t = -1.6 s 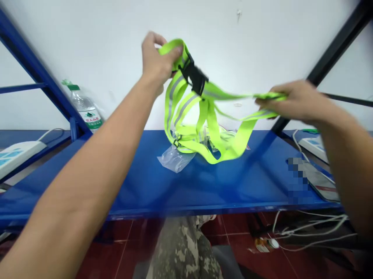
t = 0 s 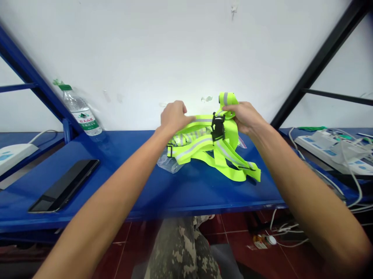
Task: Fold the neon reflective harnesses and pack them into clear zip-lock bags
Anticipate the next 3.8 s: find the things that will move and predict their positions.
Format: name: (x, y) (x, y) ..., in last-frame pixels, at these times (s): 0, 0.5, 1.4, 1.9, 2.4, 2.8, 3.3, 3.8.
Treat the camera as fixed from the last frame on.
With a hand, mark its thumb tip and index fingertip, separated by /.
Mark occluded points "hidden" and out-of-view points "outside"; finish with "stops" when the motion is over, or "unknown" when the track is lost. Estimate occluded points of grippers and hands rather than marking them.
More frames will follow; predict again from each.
neon reflective harness with black buckle: (214, 141) (216, 134) (210, 130) (204, 144) (203, 138) (207, 145) (204, 139) (204, 146)
left hand: (199, 117)/(192, 111) (199, 126)/(200, 120) unknown
right hand: (220, 108)/(221, 105) (243, 90)/(254, 86) (258, 112)/(253, 107) (240, 116)/(242, 112) (240, 134)/(239, 128) (246, 128)/(244, 125) (239, 135)/(236, 125) (243, 139)/(240, 134)

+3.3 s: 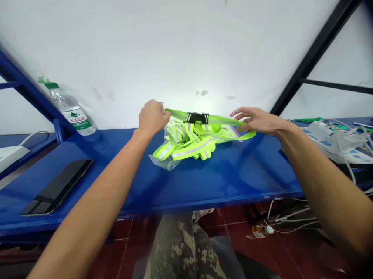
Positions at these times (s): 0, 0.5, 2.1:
neon reflective harness with black buckle: (199, 135) (199, 142) (205, 44)
left hand: (165, 115)/(164, 118) (159, 129)/(164, 133) (166, 20)/(180, 3)
right hand: (234, 129)/(231, 119) (239, 133)/(235, 128) (237, 22)/(237, 37)

